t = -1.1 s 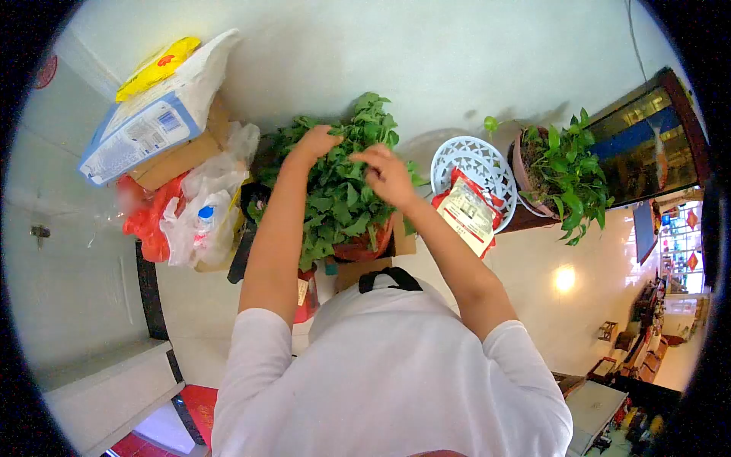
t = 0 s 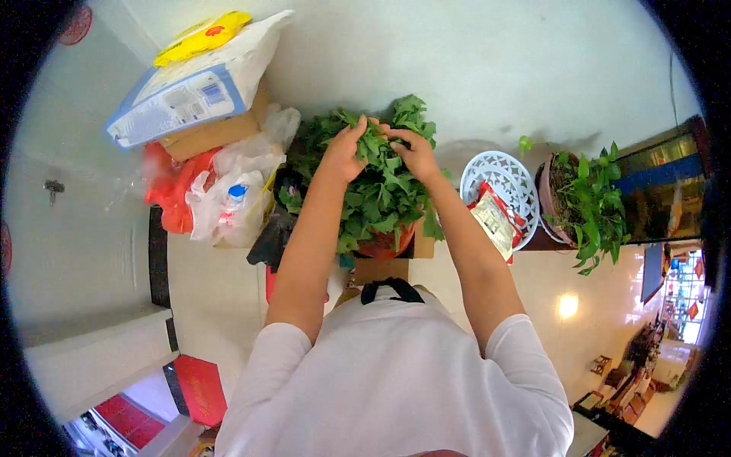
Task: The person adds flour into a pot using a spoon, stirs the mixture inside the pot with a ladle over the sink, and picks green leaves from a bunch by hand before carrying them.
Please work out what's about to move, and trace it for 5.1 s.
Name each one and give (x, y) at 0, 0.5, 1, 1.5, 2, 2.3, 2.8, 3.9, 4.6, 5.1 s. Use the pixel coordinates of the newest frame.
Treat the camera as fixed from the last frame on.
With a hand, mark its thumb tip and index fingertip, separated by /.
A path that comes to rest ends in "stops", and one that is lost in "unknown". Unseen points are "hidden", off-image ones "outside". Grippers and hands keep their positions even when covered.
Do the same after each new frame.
small handful of green leaves: (369, 142) (378, 164) (319, 250) (326, 277) (324, 277) (324, 277) (322, 277) (271, 322) (239, 433) (205, 451)
left hand: (363, 117)/(374, 122) (353, 147)/(369, 142) (293, 228)/(302, 228) (307, 258)/(316, 258) (350, 246)/(346, 231) (357, 243)/(351, 233) (330, 265)/(322, 264) (248, 318)/(255, 297) (225, 435)/(225, 433) (196, 451)/(196, 448)
right hand: (391, 145)/(389, 133) (424, 161)/(421, 152) (434, 189)/(428, 181) (359, 218)/(353, 213) (356, 222)/(350, 214) (367, 227)/(357, 222) (339, 221)/(328, 216) (342, 248)/(329, 235) (282, 355)/(277, 358) (236, 363)/(235, 365)

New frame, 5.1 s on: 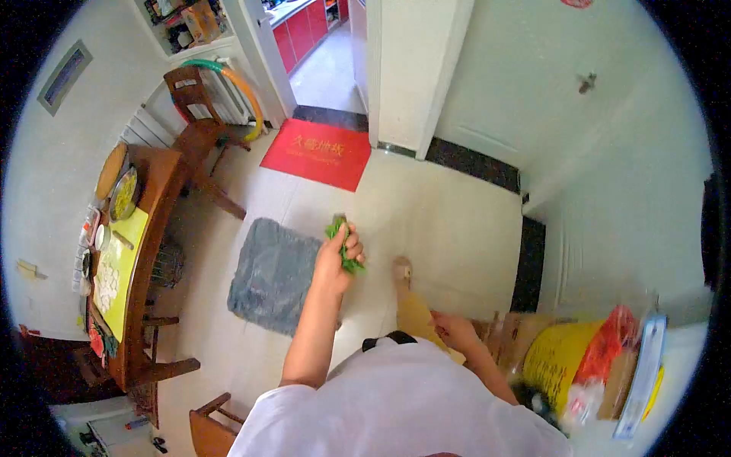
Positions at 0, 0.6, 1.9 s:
small handful of green leaves: (344, 246) (297, 173) (293, 20)
left hand: (344, 225)/(351, 229) (285, 159)/(291, 159) (294, 15)/(296, 16)
right hand: (440, 330)/(436, 325) (416, 150)/(410, 150) (341, 31)/(342, 35)

